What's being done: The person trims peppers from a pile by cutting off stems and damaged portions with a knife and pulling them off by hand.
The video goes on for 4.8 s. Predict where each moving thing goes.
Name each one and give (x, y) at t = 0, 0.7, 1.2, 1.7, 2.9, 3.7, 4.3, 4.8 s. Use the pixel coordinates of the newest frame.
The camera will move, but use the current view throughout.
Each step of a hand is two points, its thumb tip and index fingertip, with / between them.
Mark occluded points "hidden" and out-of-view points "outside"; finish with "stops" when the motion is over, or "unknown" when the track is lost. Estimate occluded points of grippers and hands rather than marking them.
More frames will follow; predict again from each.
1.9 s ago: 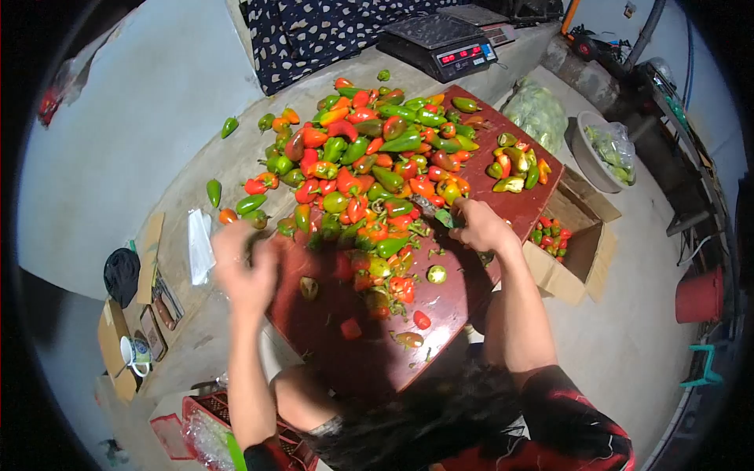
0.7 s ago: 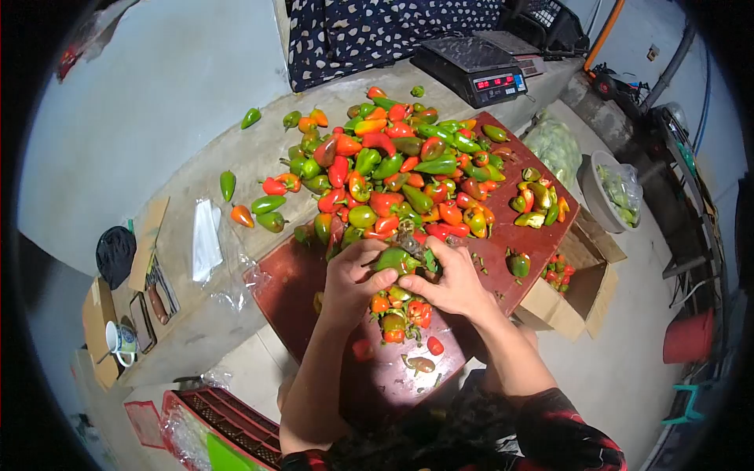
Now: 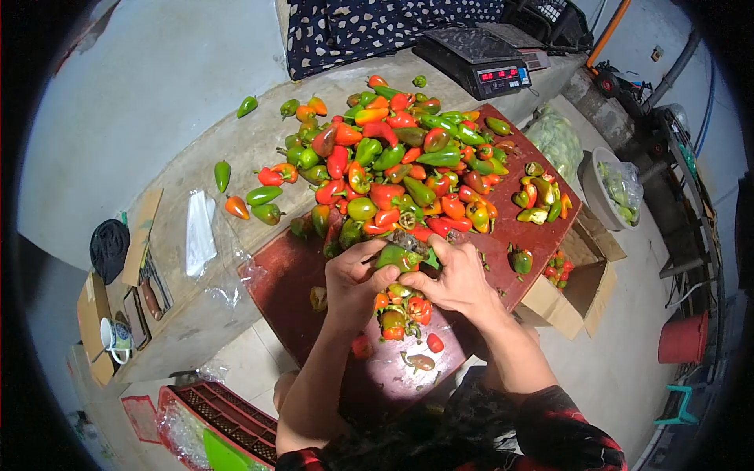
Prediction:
green-handled knife: (423, 253) (435, 248) (444, 243) (447, 238) (451, 238) (593, 226) (449, 236) (425, 263)
plump green pepper: (396, 257) (382, 247) (395, 254) (408, 264) (402, 251) hidden hidden hidden
orange-red pepper: hidden hidden hidden hidden hidden hidden (396, 248) (396, 272)
left hand: (396, 269)/(396, 250) (388, 264)/(374, 236) (396, 276)/(385, 237) (411, 282)/(400, 245) (400, 267)/(390, 245) (389, 209)/(393, 179) (401, 264)/(389, 228) (405, 293)/(405, 258)
right hand: (397, 281)/(430, 254) (414, 245)/(414, 253) (407, 276)/(404, 236) (419, 238)/(422, 252) (424, 242)/(411, 243) (578, 227)/(594, 233) (434, 253)/(443, 243) (399, 296)/(423, 263)

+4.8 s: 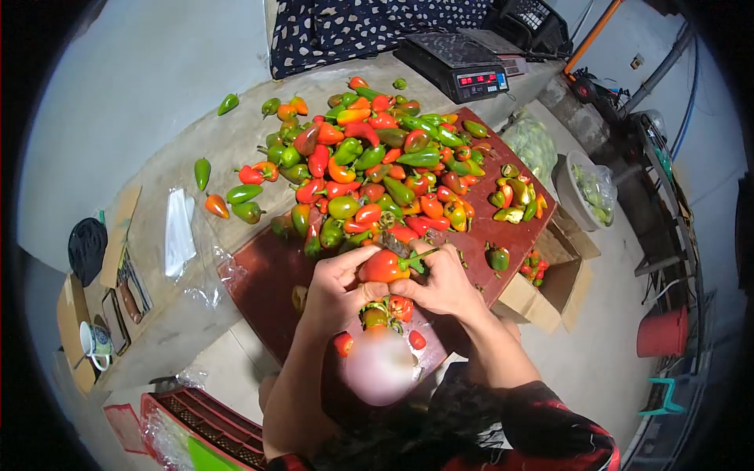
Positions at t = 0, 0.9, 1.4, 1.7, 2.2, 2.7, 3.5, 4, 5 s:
green-handled knife: (409, 258) (414, 238) (416, 239) (416, 243) (418, 242) (417, 240) (558, 212) (449, 217) (420, 241)
orange-red pepper: (382, 267) (363, 251) (377, 247) (386, 248) (390, 250) (388, 248) hidden hidden hidden
olive yellow-green pepper: (343, 207) (343, 207) (343, 207) (343, 207) (343, 207) (343, 207) (343, 207) (341, 214) (382, 252)
left hand: (391, 287)/(389, 253) (342, 238)/(367, 232) (381, 257)/(365, 223) (391, 264)/(374, 229) (394, 268)/(378, 233) (394, 268)/(377, 229) (345, 223)/(346, 193) (349, 225)/(339, 206) (384, 266)/(382, 232)
right hand: (385, 290)/(407, 259) (418, 235)/(410, 256) (398, 250)/(399, 248) (393, 261)/(397, 246) (395, 259)/(398, 244) (406, 256)/(395, 243) (545, 217)/(558, 217) (448, 238)/(458, 222) (396, 260)/(409, 246)

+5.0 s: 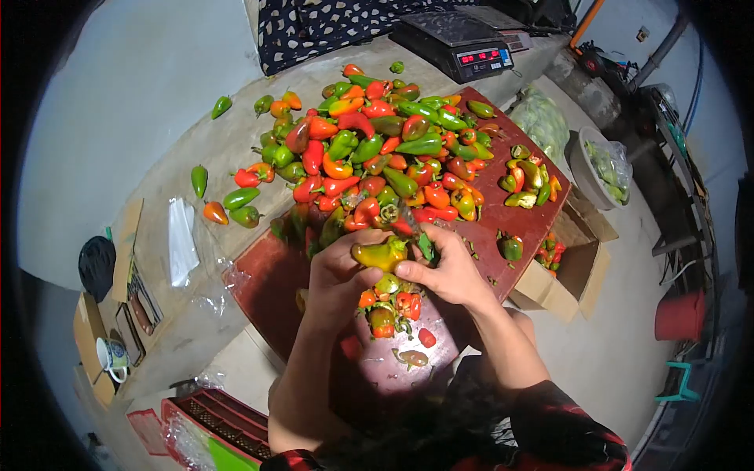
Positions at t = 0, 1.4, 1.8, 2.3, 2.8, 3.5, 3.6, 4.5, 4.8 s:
green-handled knife: (421, 240) (411, 247) (414, 231) (420, 231) (410, 244) (411, 250) (410, 249) (413, 251) (408, 260)
olive yellow-green pepper: (379, 254) (383, 246) (380, 248) (376, 237) (383, 242) (392, 255) stops
left hand: (379, 272)/(377, 234) (392, 270)/(380, 233) (386, 265)/(378, 242) (376, 251)/(378, 234) (372, 259)/(373, 233) (381, 265)/(371, 245) (381, 267)/(375, 249) (385, 271)/(384, 259) (381, 269)/(379, 257)
right hand: (394, 264)/(410, 246) (409, 237)/(394, 263) (412, 229)/(407, 234) (401, 239)/(406, 229) (385, 270)/(399, 249) (385, 288)/(390, 256) (386, 290)/(390, 253) (387, 296)/(393, 254) (382, 295)/(387, 263)

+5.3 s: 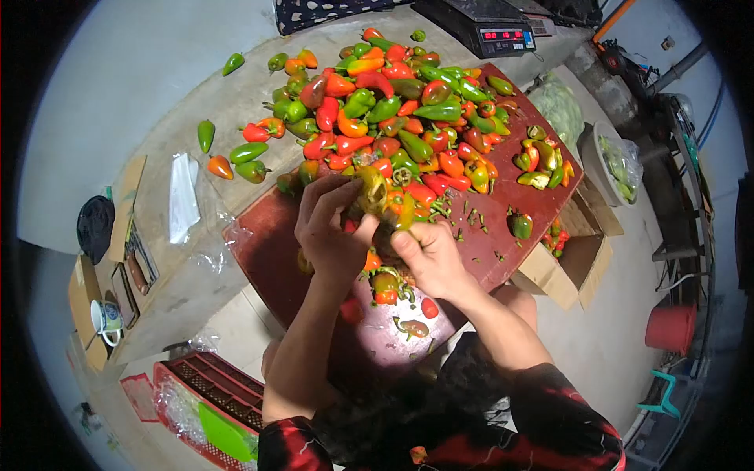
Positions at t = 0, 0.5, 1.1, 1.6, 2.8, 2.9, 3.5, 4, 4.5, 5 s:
green-handled knife: (395, 235) (419, 200) (419, 209) (419, 214) (428, 215) (429, 212) (447, 221) (558, 144) (527, 123) (525, 123)
olive yellow-green pepper: (370, 191) (372, 191) (401, 215) (401, 222) (368, 186) (374, 187) (413, 185) (538, 137) hidden hidden
left hand: (369, 204)/(361, 184) (382, 207)/(368, 179) (395, 227)/(391, 210) (398, 230)/(388, 224) (381, 204)/(369, 175) (384, 207)/(374, 177) (396, 222)/(396, 189) (383, 212)/(385, 192) (379, 208)/(377, 191) (376, 209)/(374, 191)
right hand: (386, 237)/(390, 248) (413, 200)/(412, 234) (384, 253)/(403, 211) (383, 261)/(398, 213) (434, 182)/(424, 230) (433, 183)/(423, 225) (431, 185)/(420, 203) (544, 133)/(555, 145) (521, 134)/(535, 134) (522, 131)/(534, 131)

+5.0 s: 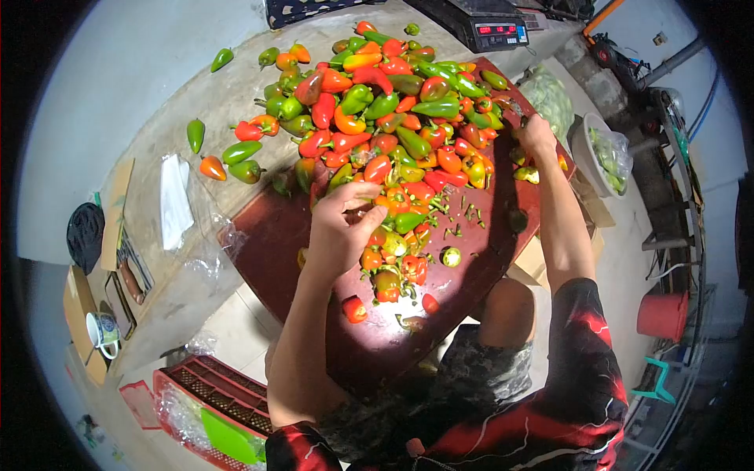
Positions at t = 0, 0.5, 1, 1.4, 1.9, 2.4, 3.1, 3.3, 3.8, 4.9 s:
green-handled knife: (521, 119) (439, 89) (413, 173) (423, 204) (422, 214) (426, 211) (451, 200) (449, 201) (548, 173) (495, 167)
green pepper with red patch: hidden hidden (382, 180) (381, 211) (403, 228) (394, 211) (410, 206) (410, 206) (523, 165) hidden
left hand: (379, 209)/(376, 191) (382, 211)/(378, 192) (370, 187)/(369, 170) (390, 227)/(382, 191) (399, 238)/(404, 219) (394, 226)/(389, 188) (407, 229)/(401, 194) (399, 226)/(397, 201) (384, 211)/(371, 192) (390, 217)/(383, 197)
right hand: (517, 126)/(529, 127) (422, 106)/(443, 77) (376, 192)/(393, 153) (385, 240)/(406, 193) (391, 256)/(426, 212) (392, 236)/(424, 215) (411, 228)/(410, 185) (412, 226)/(409, 184) (517, 179)/(535, 160) (470, 191)/(479, 160)

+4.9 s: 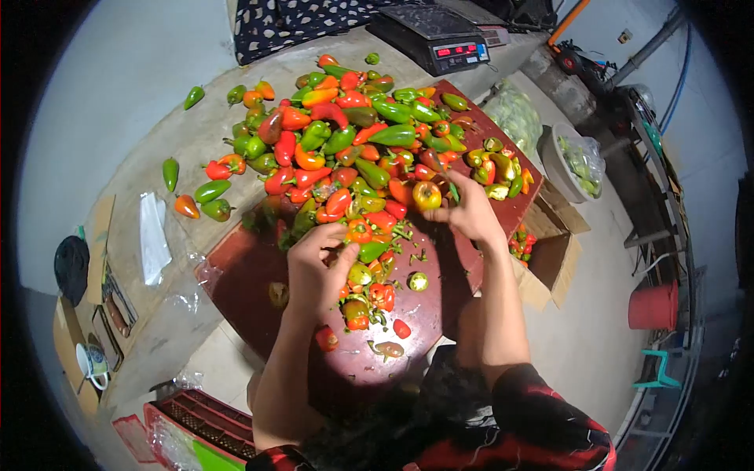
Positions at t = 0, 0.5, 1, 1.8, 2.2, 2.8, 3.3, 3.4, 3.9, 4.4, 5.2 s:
green-handled knife: (451, 190) (415, 238) (415, 242) (418, 241) (418, 239) (408, 248) (402, 244) (406, 242) (415, 214) (390, 225) (392, 235)
round yellow-orange pepper: (426, 195) (372, 248) (372, 251) (371, 254) (371, 252) (363, 245) (368, 249) (369, 247) (365, 240) (354, 236) (372, 251)
left hand: (349, 248)/(342, 230) (375, 264)/(367, 220) (374, 267)/(370, 228) (376, 271)/(369, 231) (376, 268)/(371, 230) (371, 258)/(361, 223) (376, 259)/(370, 229) (373, 256)/(367, 225) (366, 257)/(356, 217) (357, 253)/(341, 215) (373, 270)/(369, 233)
right hand: (428, 215)/(436, 185) (373, 277)/(377, 223) (370, 280)/(375, 222) (383, 257)/(383, 234) (386, 249)/(382, 232) (384, 253)/(388, 236) (386, 251)/(394, 240) (390, 248)/(396, 240) (396, 219)/(402, 211) (380, 234)/(383, 242) (367, 279)/(387, 241)

